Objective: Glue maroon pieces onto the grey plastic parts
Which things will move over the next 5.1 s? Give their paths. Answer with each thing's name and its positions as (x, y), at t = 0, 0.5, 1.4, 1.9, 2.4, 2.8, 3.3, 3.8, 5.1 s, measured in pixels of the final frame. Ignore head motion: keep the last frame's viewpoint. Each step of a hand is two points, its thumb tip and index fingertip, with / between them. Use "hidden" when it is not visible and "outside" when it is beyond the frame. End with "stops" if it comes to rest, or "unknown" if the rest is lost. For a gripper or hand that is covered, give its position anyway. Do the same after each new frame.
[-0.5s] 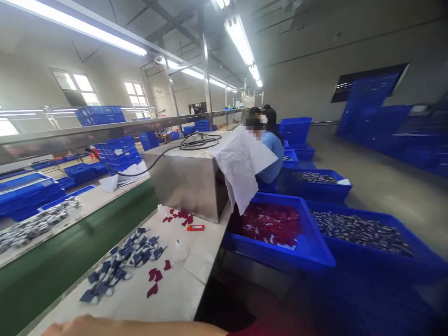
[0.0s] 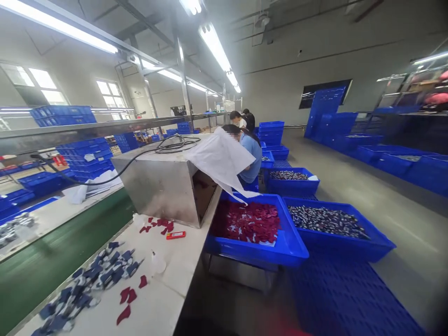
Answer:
translucent glue bottle: (158, 263) (158, 263) outside outside outside outside outside outside outside

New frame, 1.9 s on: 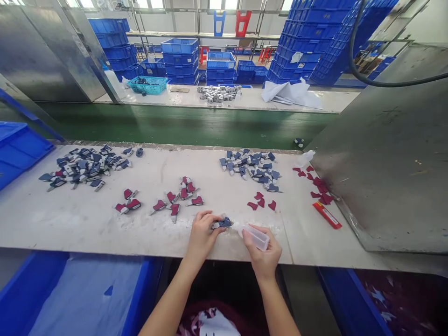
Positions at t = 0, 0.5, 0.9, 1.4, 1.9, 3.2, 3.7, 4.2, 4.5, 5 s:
translucent glue bottle: (258, 238) (257, 236) (257, 235) (260, 240) (262, 243) (254, 240) (263, 241) (306, 222) (319, 214) (316, 217)
grey plastic part: (223, 223) (223, 223) (223, 223) (223, 222) (223, 223) (223, 222) (222, 222) (230, 215) stops
grey plastic part: (299, 143) (299, 143) (299, 143) (299, 143) (299, 143) (299, 143) (299, 143) (299, 143) (232, 126) (217, 130)
left hand: (222, 227)/(223, 221) (222, 227)/(223, 221) (222, 226)/(223, 221) (222, 226)/(223, 221) (223, 227)/(223, 221) (222, 227)/(223, 221) (222, 226)/(223, 221) (235, 218)/(235, 195) (230, 142)/(229, 131) (214, 138)/(211, 137)
right hand: (244, 230)/(249, 230) (243, 228)/(247, 231) (246, 226)/(248, 230) (248, 231)/(251, 236) (248, 233)/(251, 238) (243, 231)/(245, 240) (255, 230)/(257, 241) (299, 221)/(311, 218) (312, 213)/(320, 212) (275, 207)/(278, 199)

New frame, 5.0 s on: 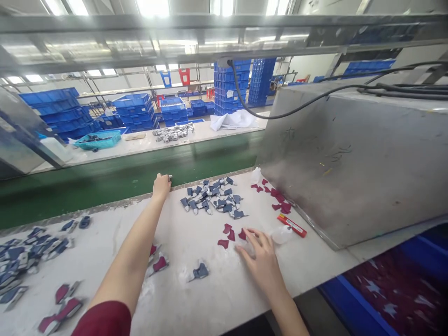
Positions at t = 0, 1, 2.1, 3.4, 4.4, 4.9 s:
grey plastic part: (199, 272) (198, 275) (199, 305) outside outside outside
flat maroon piece: (242, 235) (213, 270) (209, 292) hidden hidden (183, 334)
left hand: (172, 182)/(170, 181) (199, 281)/(199, 275) (206, 314)/(202, 302) outside/(196, 330) (187, 335)/(185, 312) outside/(189, 330)
right hand: (241, 245)/(243, 234) (211, 273)/(215, 271) (209, 306)/(209, 306) (199, 326)/(192, 317) (192, 322)/(193, 317) outside/(193, 329)

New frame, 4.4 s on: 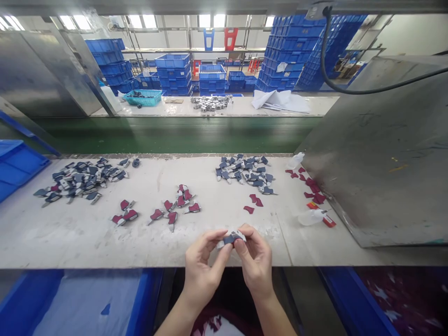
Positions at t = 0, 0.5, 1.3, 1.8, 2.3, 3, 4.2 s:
grey plastic part: (232, 239) (229, 246) (235, 255) (229, 230) (233, 227) (175, 200) (170, 210)
flat maroon piece: hidden (230, 241) (234, 249) (231, 230) (235, 230) (176, 197) (170, 209)
left hand: (229, 245)/(227, 233) (223, 240)/(231, 242) (230, 247)/(237, 267) (227, 234)/(229, 227) (234, 237)/(231, 232) (167, 198)/(162, 200) (238, 187)/(248, 187)
right hand: (237, 237)/(234, 236) (231, 247)/(239, 240) (234, 251)/(239, 254) (235, 238)/(239, 217) (239, 232)/(232, 221) (297, 225)/(305, 221) (287, 223)/(293, 211)

